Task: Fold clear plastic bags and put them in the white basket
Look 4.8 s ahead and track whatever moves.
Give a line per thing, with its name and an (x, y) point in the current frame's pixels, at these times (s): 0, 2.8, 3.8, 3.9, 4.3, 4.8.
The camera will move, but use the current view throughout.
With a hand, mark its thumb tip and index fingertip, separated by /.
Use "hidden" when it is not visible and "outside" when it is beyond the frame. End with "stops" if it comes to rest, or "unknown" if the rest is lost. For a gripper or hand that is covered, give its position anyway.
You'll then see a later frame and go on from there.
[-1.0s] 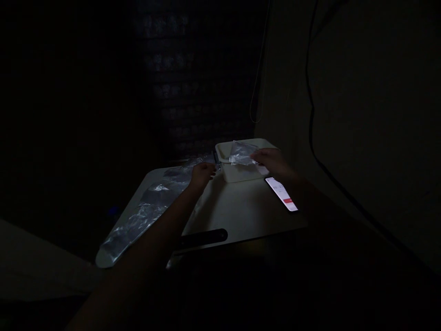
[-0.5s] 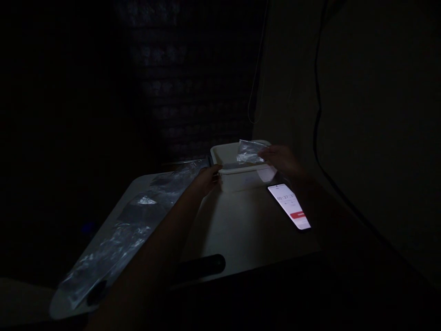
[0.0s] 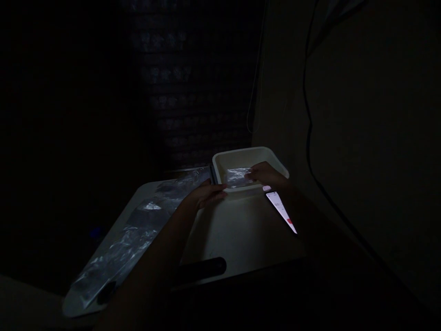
large clear plastic bag: hidden hidden (172, 240) (171, 239) (175, 234) (157, 249)
left hand: (226, 187)/(225, 180) (223, 178)/(222, 178) (181, 210)/(183, 205) (180, 209)/(182, 205) (179, 199)/(179, 198) (160, 203)/(165, 201)

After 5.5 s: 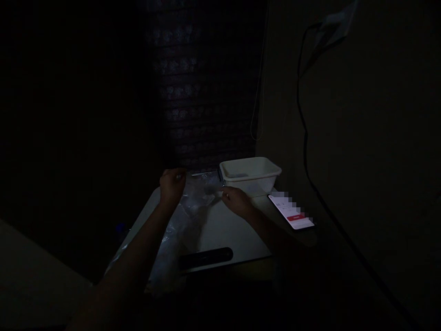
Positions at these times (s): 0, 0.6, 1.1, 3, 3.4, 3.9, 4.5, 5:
large clear plastic bag: (183, 216) (192, 212) (205, 209) (244, 224) (239, 227) (241, 226) stops
left hand: (184, 175)/(188, 171) (195, 170)/(197, 167) (210, 168)/(211, 163) (244, 234)/(247, 222) (253, 246)/(245, 225) (249, 239)/(240, 222) (249, 250)/(243, 229) (248, 252)/(245, 232)
right hand: (224, 196)/(218, 192) (230, 188)/(229, 192) (230, 196)/(227, 179) (270, 215)/(269, 212) (247, 241)/(241, 227) (256, 229)/(249, 219) (274, 217)/(273, 215) (275, 208)/(272, 208)

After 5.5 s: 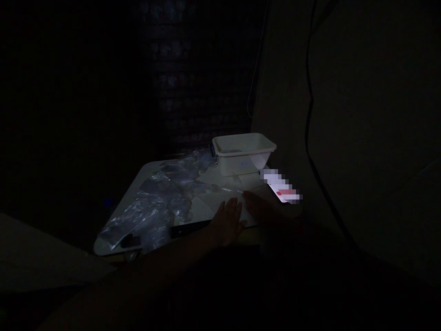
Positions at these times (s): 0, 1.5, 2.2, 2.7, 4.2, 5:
left hand: (246, 222)/(241, 205) (254, 237)/(247, 215) (228, 193)/(228, 194) unknown
right hand: (246, 206)/(241, 197) (248, 193)/(237, 189) (240, 199)/(237, 189) (240, 200)/(236, 190) (237, 198)/(231, 188) (236, 202)/(233, 193)

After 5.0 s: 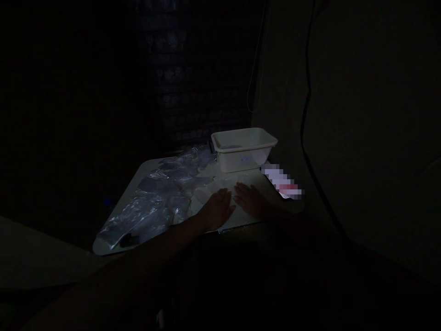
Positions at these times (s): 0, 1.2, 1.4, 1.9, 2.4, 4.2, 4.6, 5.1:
left hand: (233, 209)/(230, 194) (241, 218)/(235, 200) (239, 216)/(233, 199) (231, 205)/(230, 190) (264, 229)/(263, 224) (246, 205)/(242, 205) (240, 206)/(237, 194) (243, 209)/(241, 195)
right hand: (236, 199)/(233, 190) (240, 166)/(235, 164) (244, 187)/(239, 182) (265, 185)/(264, 186) (262, 183)/(262, 184) unknown

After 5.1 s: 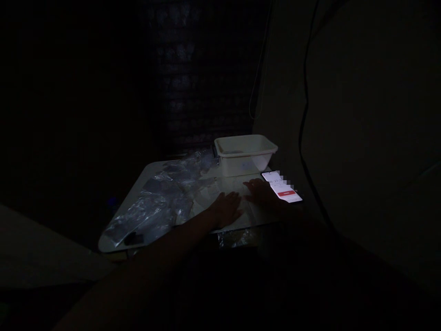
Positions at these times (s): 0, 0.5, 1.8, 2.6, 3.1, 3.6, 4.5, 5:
left hand: (243, 212)/(242, 199) (243, 213)/(241, 200) (238, 199)/(238, 195) (238, 195)/(236, 191) (237, 197)/(235, 194) (236, 194)/(236, 191) (238, 193)/(239, 190) (221, 198)/(224, 193)
right hand: (244, 197)/(244, 184) (249, 211)/(245, 187) (246, 209)/(244, 183) (246, 198)/(246, 186) stops

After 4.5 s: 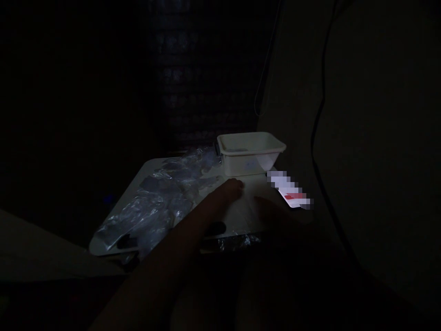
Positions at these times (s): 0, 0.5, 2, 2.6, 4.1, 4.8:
large clear plastic bag: (241, 213) (238, 216) (229, 214) (228, 213) (223, 213) (221, 213)
left hand: (241, 194)/(243, 191) (224, 200)/(227, 194) (207, 208)/(206, 195) (221, 215)/(224, 203) (216, 217)/(214, 200) (217, 218)/(215, 202)

